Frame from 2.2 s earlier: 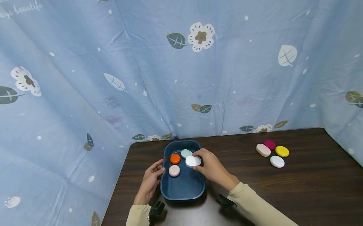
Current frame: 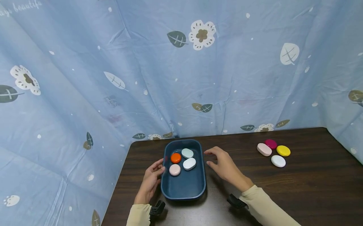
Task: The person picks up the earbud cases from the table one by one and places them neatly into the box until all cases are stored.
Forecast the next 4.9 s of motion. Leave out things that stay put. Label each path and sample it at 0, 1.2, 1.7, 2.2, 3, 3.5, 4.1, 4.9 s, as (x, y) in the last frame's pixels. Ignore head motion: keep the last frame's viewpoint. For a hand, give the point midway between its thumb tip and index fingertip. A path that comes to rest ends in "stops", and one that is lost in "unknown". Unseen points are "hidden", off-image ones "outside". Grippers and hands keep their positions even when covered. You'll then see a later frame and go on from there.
white round earbud case: (278, 161) (278, 161) (277, 161) (277, 161) (274, 164) (251, 164) (223, 166) (210, 170)
right hand: (205, 159) (274, 165) (276, 164) (277, 165) (273, 165) (249, 166) (221, 168) (207, 172)

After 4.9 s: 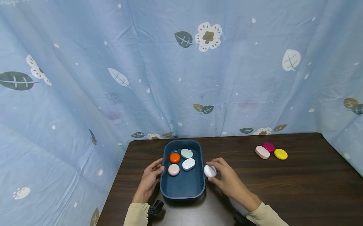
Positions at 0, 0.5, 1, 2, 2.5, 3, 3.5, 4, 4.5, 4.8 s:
white round earbud case: (210, 171) (193, 170) (181, 176) (172, 182) (171, 189) stops
right hand: (207, 173) (190, 173) (177, 179) (167, 186) (175, 182) (222, 167) (256, 162) (265, 161) stops

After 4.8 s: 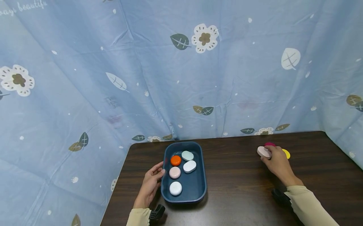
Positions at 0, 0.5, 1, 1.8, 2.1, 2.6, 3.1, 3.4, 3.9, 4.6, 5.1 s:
pink oblong earbud case: (264, 152) (262, 153) (255, 154) (223, 159) (211, 161) (197, 166) (190, 173) (189, 176) (187, 177) (188, 181) (188, 181)
right hand: (265, 154) (263, 155) (255, 156) (222, 160) (210, 163) (195, 169) (187, 176) (187, 179) (185, 180) (201, 167) (246, 159)

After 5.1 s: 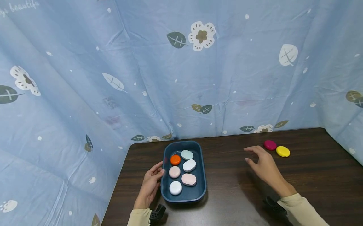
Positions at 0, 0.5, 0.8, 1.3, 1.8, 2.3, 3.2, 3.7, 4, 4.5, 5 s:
yellow round earbud case: (283, 151) (283, 151) (283, 152) (283, 152) (283, 151) (285, 153) (240, 160) (216, 167) (204, 173) (191, 183) (188, 189)
right hand: (246, 156) (276, 156) (283, 154) (285, 153) (284, 152) (286, 154) (238, 162) (213, 170) (201, 176) (187, 188) (184, 195)

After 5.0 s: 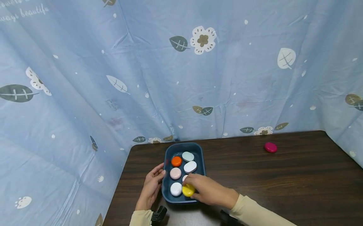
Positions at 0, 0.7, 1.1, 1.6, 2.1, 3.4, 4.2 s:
right hand: (184, 195) (186, 192) (205, 174) (238, 159) (263, 153) (274, 147) (267, 149)

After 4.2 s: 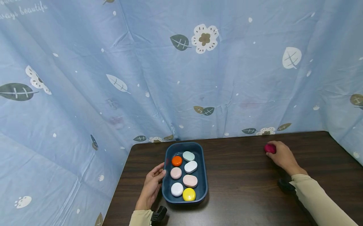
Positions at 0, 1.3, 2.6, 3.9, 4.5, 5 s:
magenta round earbud case: (271, 149) (224, 157) (196, 176) (198, 191) stops
right hand: (269, 150) (220, 161) (192, 181) (193, 187) (204, 175) (228, 167)

